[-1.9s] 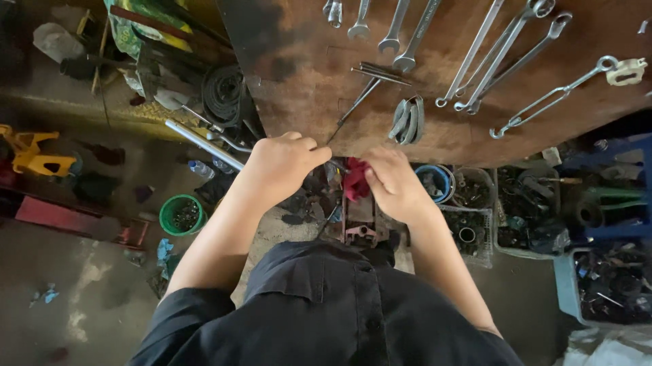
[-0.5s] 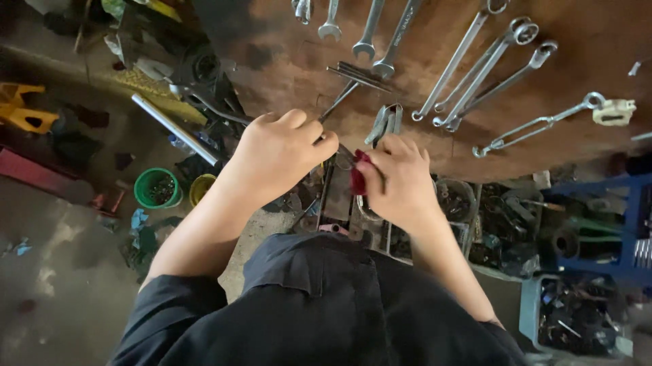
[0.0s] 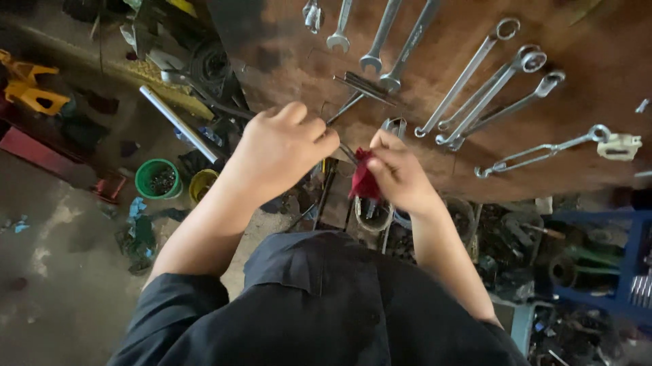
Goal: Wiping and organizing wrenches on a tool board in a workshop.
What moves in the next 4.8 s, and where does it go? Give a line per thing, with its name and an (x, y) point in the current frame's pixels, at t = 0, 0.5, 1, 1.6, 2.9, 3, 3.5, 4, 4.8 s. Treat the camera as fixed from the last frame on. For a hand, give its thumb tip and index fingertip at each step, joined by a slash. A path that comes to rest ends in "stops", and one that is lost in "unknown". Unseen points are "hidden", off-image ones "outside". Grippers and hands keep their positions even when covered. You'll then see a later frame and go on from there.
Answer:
dark offset ring wrench: (277, 124) (287, 127) (297, 135) (300, 152) (261, 147) (264, 144) (315, 162) (307, 173) (357, 166)
red rag: (365, 177) (379, 171) (381, 186) (383, 213) (355, 201) (365, 195) (325, 176) (334, 135) (340, 189)
left hand: (317, 150)/(324, 141) (329, 152)/(338, 141) (328, 157)/(340, 145) (312, 164)/(328, 152) (292, 167)/(301, 162) (292, 161)/(301, 157) (312, 172)/(313, 153) (291, 204)/(296, 211) (323, 200)/(338, 182)
right hand: (369, 162)/(368, 170) (401, 170)/(383, 165) (399, 189)/(390, 177) (394, 202)/(381, 189) (360, 194)/(350, 186) (371, 181)/(362, 174) (331, 168)/(330, 151) (356, 125)/(352, 118) (346, 187)/(340, 188)

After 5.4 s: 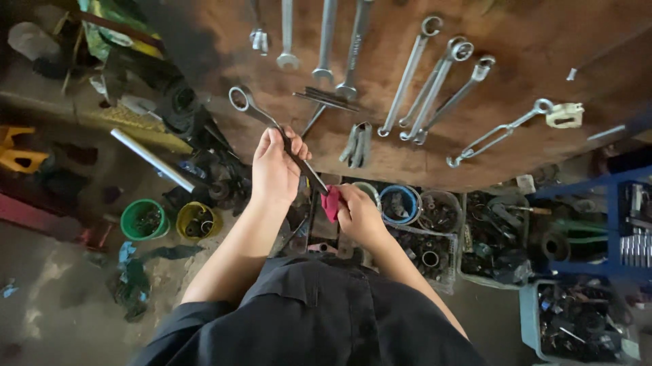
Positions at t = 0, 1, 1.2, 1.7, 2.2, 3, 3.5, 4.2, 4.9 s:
dark offset ring wrench: (290, 150) (385, 125) (394, 129) (409, 139) (413, 135) (445, 168) (388, 138) (377, 154) (363, 162)
red rag: (330, 202) (420, 176) (421, 174) (434, 184) (458, 211) (415, 197) (425, 167) (418, 89) (403, 90)
left hand: (274, 127)/(288, 135) (366, 108)/(384, 120) (374, 115)/(390, 124) (388, 122)/(406, 133) (392, 101)/(407, 116) (460, 153)/(463, 166) (393, 112)/(400, 126) (381, 130)/(388, 142) (367, 137)/(374, 149)
right hand: (342, 202)/(337, 188) (428, 184)/(428, 163) (423, 179)/(433, 165) (436, 176)/(422, 178) (443, 216)/(449, 206) (421, 182)/(413, 181) (440, 166)/(429, 158) (410, 90)/(418, 86) (412, 80)/(408, 84)

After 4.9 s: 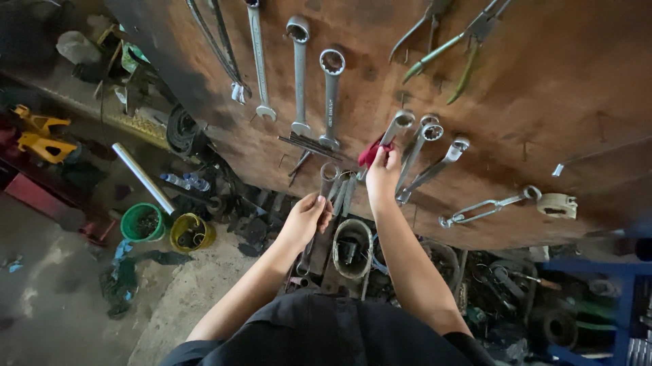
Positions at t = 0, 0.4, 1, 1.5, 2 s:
dark offset ring wrench: (316, 221) (340, 182) (373, 149) (380, 144) hidden
red rag: (372, 154) (375, 182) (386, 213) (376, 189) (372, 158)
long silver ring wrench: (382, 147) (387, 179) (400, 211) (386, 184) (378, 153)
left hand: (323, 197)/(329, 210) (345, 172)/(346, 184) (382, 132)/(385, 145) (374, 136)/(368, 142) (296, 242)/(301, 239)
right hand: (380, 146)/(377, 148) (385, 178)/(383, 178) (397, 212)/(393, 208) (386, 183)/(383, 185) (381, 149)/(381, 160)

